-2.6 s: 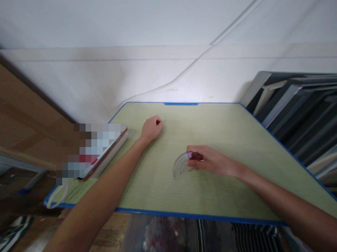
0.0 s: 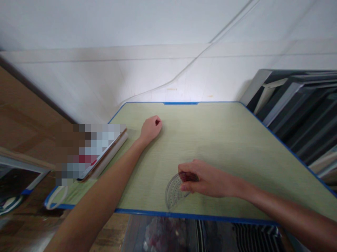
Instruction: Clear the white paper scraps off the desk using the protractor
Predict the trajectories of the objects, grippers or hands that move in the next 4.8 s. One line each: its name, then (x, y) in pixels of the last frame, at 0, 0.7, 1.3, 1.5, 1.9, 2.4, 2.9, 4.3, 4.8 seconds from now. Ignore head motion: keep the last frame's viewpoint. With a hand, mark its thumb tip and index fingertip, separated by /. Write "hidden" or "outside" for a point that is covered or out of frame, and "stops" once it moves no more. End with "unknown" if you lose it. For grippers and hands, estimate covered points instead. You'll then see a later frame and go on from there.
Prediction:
clear plastic protractor: (177, 188) (177, 189) (175, 188) (176, 188) (177, 190) (177, 193) (176, 174) (184, 175) (183, 177)
left hand: (160, 122)/(161, 125) (159, 122)/(161, 124) (159, 122)/(161, 124) (160, 122)/(161, 124) (159, 122)/(161, 124) (159, 122)/(161, 124) (159, 122)/(161, 124) (178, 182)/(184, 170) (178, 186)/(182, 176)
right hand: (181, 189)/(190, 184) (180, 190)/(189, 186) (179, 189)/(188, 185) (180, 189)/(188, 185) (180, 191)/(188, 187) (180, 194)/(188, 189) (178, 177)/(186, 171) (198, 177)/(186, 174) (198, 183)/(184, 176)

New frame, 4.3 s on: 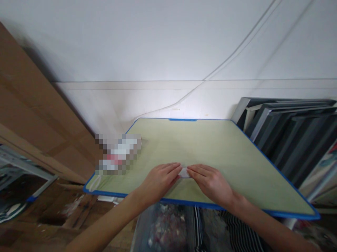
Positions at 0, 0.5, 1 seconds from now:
left hand: (179, 176)/(183, 169) (179, 183)/(182, 176) (177, 184)/(181, 177)
right hand: (194, 174)/(185, 173) (195, 182)/(184, 177) (197, 183)/(185, 177)

